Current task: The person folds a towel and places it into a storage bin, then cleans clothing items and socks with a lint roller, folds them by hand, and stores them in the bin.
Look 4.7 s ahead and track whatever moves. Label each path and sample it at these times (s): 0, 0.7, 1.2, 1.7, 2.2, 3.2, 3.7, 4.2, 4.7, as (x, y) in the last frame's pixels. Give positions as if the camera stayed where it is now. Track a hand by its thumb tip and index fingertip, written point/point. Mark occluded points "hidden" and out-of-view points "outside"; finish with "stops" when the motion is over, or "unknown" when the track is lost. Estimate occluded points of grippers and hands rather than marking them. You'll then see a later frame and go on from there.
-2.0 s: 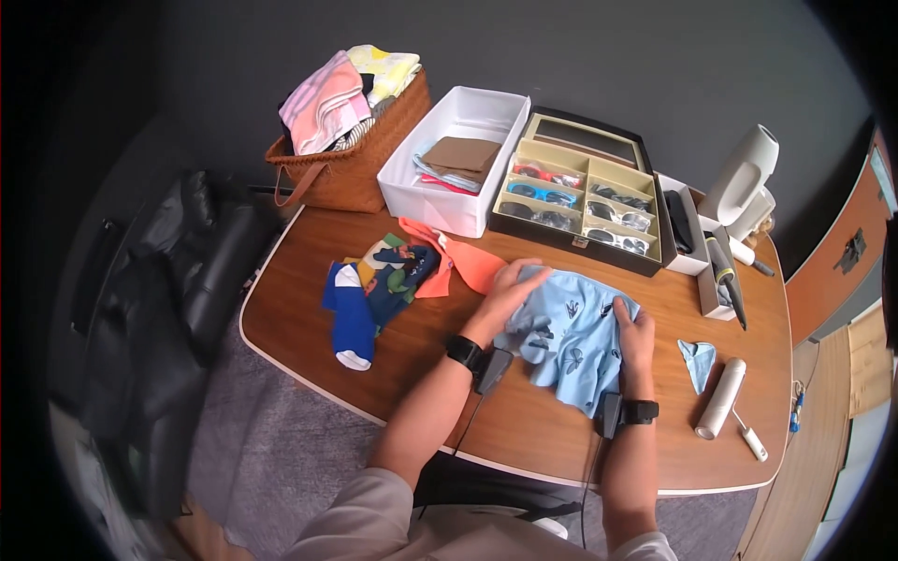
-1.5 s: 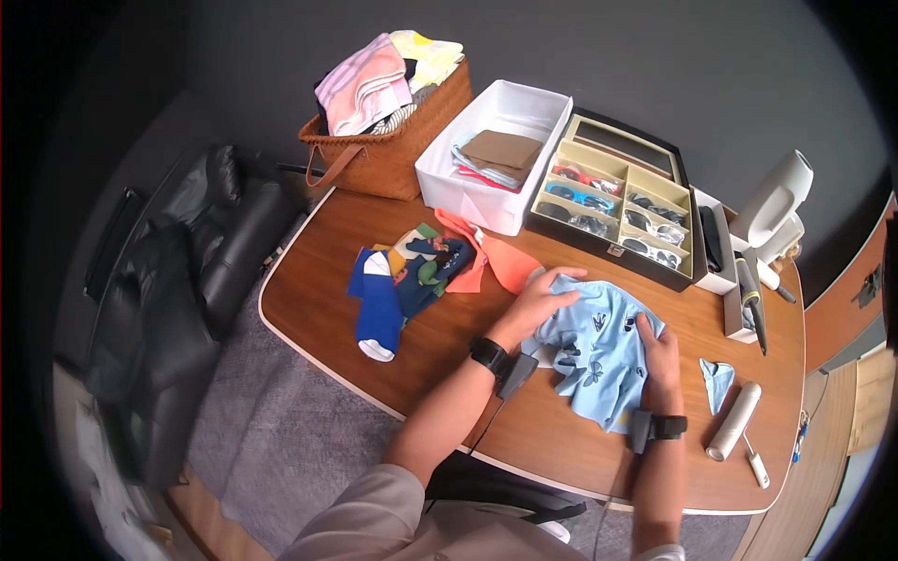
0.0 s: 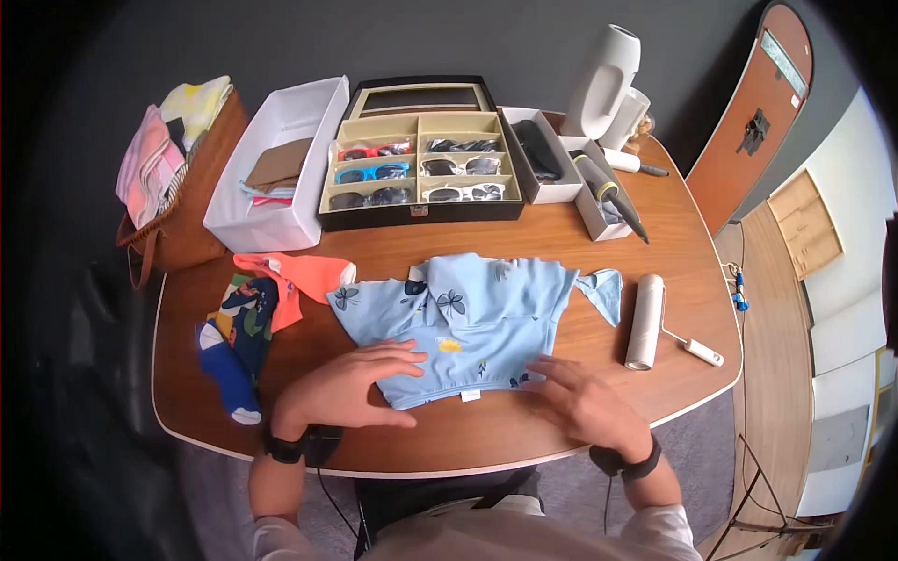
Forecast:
light blue patterned skirt: (463, 325) (441, 337) (414, 342) (395, 353) (395, 353) (414, 341) (427, 338) (425, 340) (438, 338)
white lint roller: (645, 323) (645, 323) (652, 321) (651, 305) (474, 314) (442, 287) (349, 321) (486, 315) (564, 283)
left hand: (409, 426)/(419, 380) (428, 389)/(418, 315) (399, 332)/(394, 300) (394, 320)/(405, 323) (385, 319)/(398, 324) (424, 416)/(452, 400) (418, 413)/(432, 407) (423, 408)/(446, 393) (424, 410)/(449, 395)
right hand: (545, 409)/(536, 386) (522, 437)/(515, 400) (681, 364)/(685, 332) (694, 347)/(692, 341) (532, 376)/(523, 341) (468, 381)/(470, 339) (413, 408)/(405, 363) (523, 428)/(525, 384) (561, 379)/(577, 347)

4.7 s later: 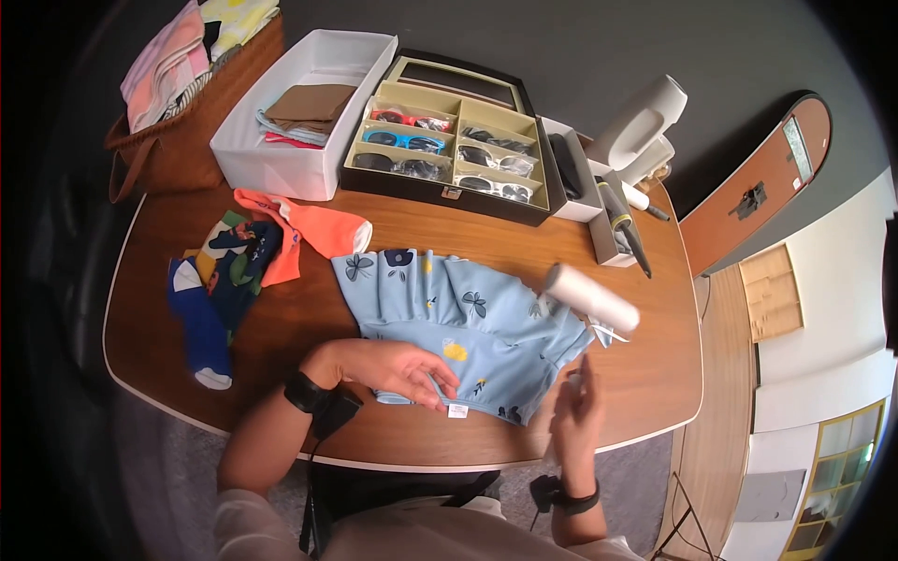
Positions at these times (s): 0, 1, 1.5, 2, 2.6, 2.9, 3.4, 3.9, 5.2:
light blue patterned skirt: (463, 328) (469, 330) (486, 336) (544, 381) (470, 323) (473, 318) stops
white lint roller: (592, 299) (659, 326) (659, 326) (659, 326) (659, 326) (659, 326) (658, 325) (661, 330) (644, 336)
left hand: (434, 402)/(455, 389) (422, 397)/(432, 361) (410, 409)/(450, 336) (441, 358)/(453, 344) (402, 290)/(387, 267) (395, 285)/(386, 250) (418, 340)/(423, 289) (418, 346)/(408, 265) (398, 303)/(409, 266)
right hand: (563, 388)/(581, 360) (548, 418)/(539, 390) (607, 376)/(601, 365) (625, 349)/(622, 335) (584, 305)/(601, 284) (624, 368)/(633, 349) (627, 404)/(622, 378) (680, 380)/(680, 371) (663, 403)/(661, 394)

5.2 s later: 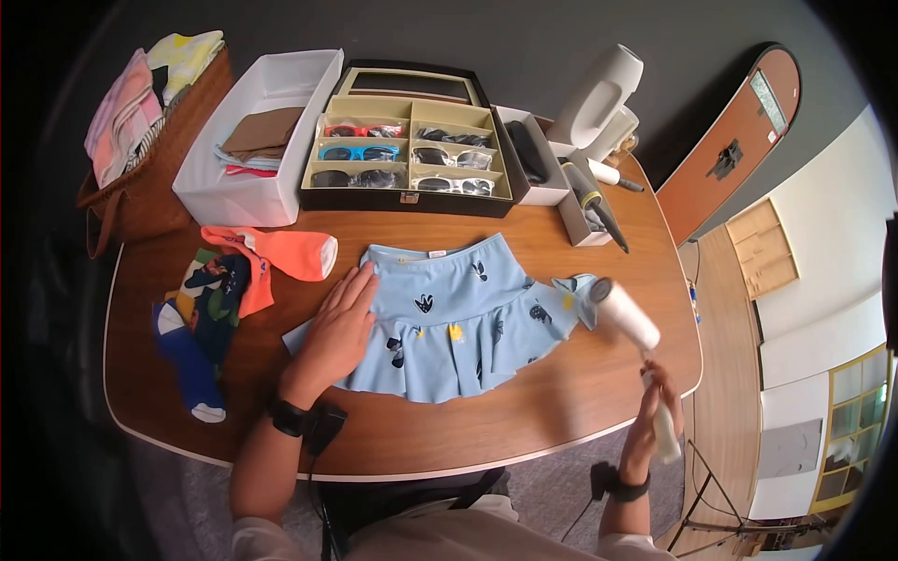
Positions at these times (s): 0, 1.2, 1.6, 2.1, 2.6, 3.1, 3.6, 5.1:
light blue patterned skirt: (442, 317) (439, 319) (435, 318) (437, 336) (431, 365) (423, 358) (432, 353) (402, 349)
white lint roller: (624, 314) (639, 286) stops
left hand: (369, 316)/(374, 277) (363, 299)/(348, 259) (369, 312)/(348, 288) (364, 308)/(357, 313) (377, 318)/(379, 320) (362, 293)/(353, 302) (370, 296)/(365, 299) (374, 297)/(379, 278)
right hand: (653, 382)/(650, 372) (580, 318)/(582, 288) (511, 280)/(533, 256) (507, 285)/(522, 284) (489, 309)/(496, 300) (483, 303)/(500, 299) (508, 283)/(519, 284) (438, 344)/(450, 322)

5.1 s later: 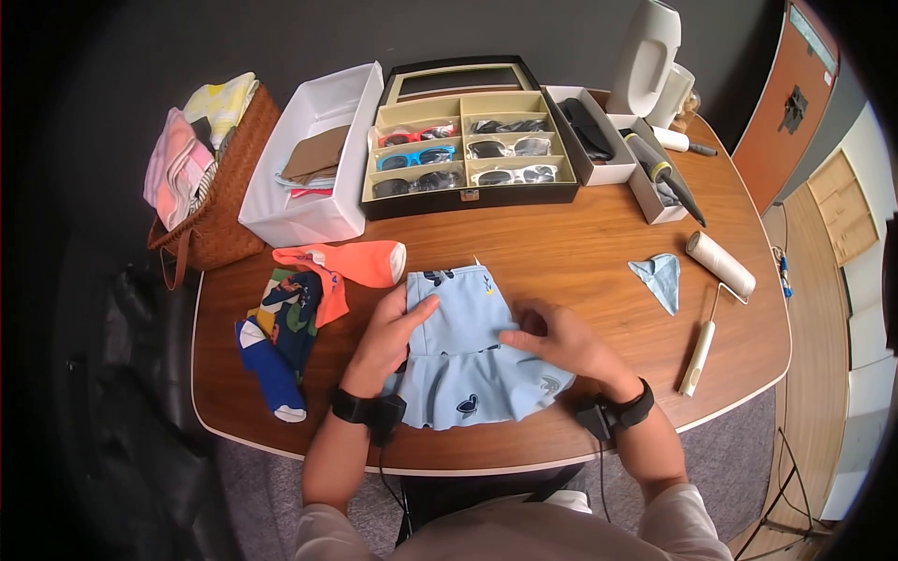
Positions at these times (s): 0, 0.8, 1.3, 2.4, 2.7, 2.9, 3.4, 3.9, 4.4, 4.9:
light blue patterned skirt: (470, 348) (470, 316) (470, 319) (476, 311) (476, 316) (479, 315) (480, 325) (500, 316) (481, 329) (484, 316)
left hand: (437, 300)/(443, 280) (422, 295)/(412, 276) (413, 334)/(395, 318) (462, 340)/(457, 300) (454, 323)/(427, 285) (457, 321)/(431, 279) (460, 317)/(426, 280) (464, 346)/(469, 302) (436, 295)/(434, 309) (447, 318)/(421, 311)
right hand: (504, 342)/(520, 318) (517, 323)/(516, 306) (522, 329)/(529, 294) (491, 386)/(478, 360) (508, 398)/(482, 362) (539, 379)/(492, 352) (524, 361)/(498, 338) (522, 312)/(514, 313) (515, 317)/(532, 305) (518, 323)/(535, 282)

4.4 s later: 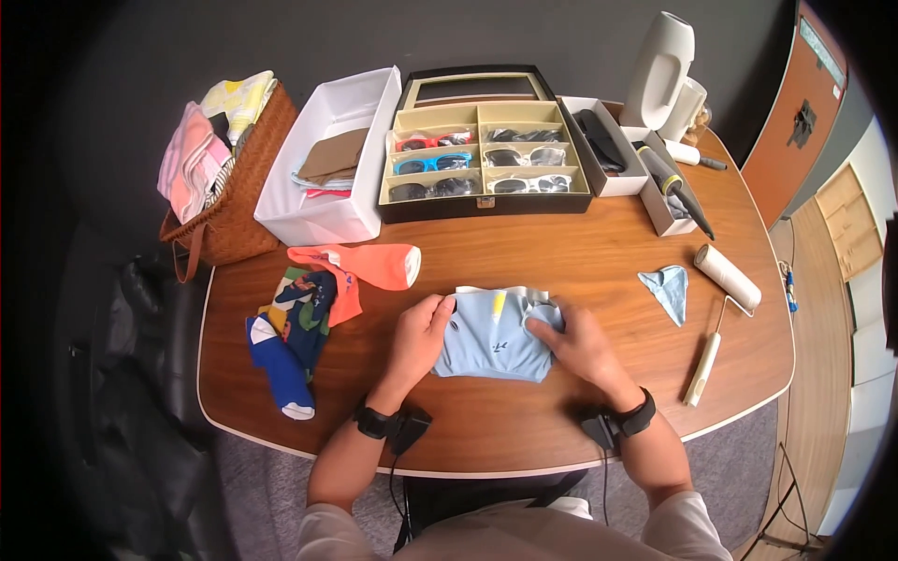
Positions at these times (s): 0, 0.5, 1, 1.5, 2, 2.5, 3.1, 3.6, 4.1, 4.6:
light blue patterned skirt: (494, 334) (496, 321) (494, 318) (487, 315) (493, 321) (498, 321) (497, 328) (497, 339) (498, 333) (511, 315)
left hand: (451, 299)/(448, 312) (460, 322)/(435, 314) (470, 316)/(443, 301) (451, 307)/(454, 282) (450, 325)/(471, 296) (459, 337)/(469, 292) (465, 337)/(469, 296) (484, 330)/(485, 300) (474, 324)/(484, 300) (491, 317)/(507, 305)
right hand: (528, 323)/(543, 312) (530, 329)/(548, 289) (524, 329)/(541, 286) (544, 324)/(531, 284) (557, 311)/(538, 277) (557, 288)/(569, 275) (542, 312)/(535, 287) (538, 336)/(522, 299) (534, 308)/(530, 283) (552, 289)/(538, 283)

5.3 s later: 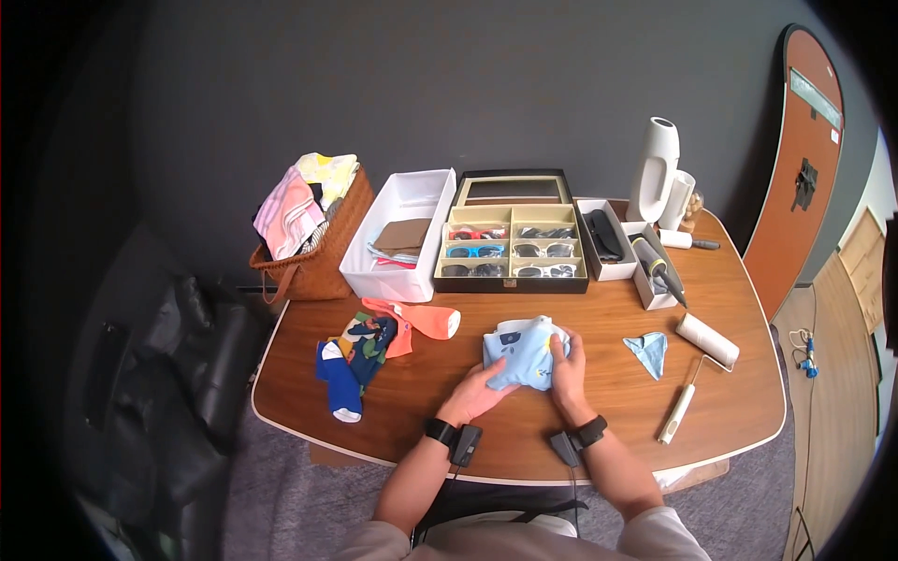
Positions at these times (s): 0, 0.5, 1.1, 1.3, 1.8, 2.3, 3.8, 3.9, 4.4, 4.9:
light blue patterned skirt: (523, 353) (506, 354) (395, 216) (380, 187) (400, 234) (416, 224) (397, 228) stops
blue sock with white toe: (338, 381) (338, 381) (338, 381) (338, 381) (338, 381) hidden (345, 358) (348, 360) (444, 382) (508, 367)
dark navy and green patterned sock: (370, 344) (370, 344) (370, 344) (370, 344) (370, 344) (370, 344) (318, 322) (324, 322) (389, 339) (389, 339)
left hand: (497, 357)/(514, 350) (473, 351)/(491, 337) (359, 216)/(375, 206) (349, 185)/(361, 177) (374, 229)/(388, 235) (408, 216)/(392, 196) (322, 338)/(337, 341) (321, 338)/(342, 342) (427, 382)/(437, 364) (495, 370)/(506, 348)
right hand: (553, 338)/(553, 332) (540, 344)/(543, 340) (551, 335)/(543, 337) (550, 335)/(544, 337) (549, 338)/(543, 337) (544, 336)/(539, 337) (538, 341)/(530, 344) (537, 341)/(530, 345) (531, 344)/(527, 344) (525, 351)/(524, 335)

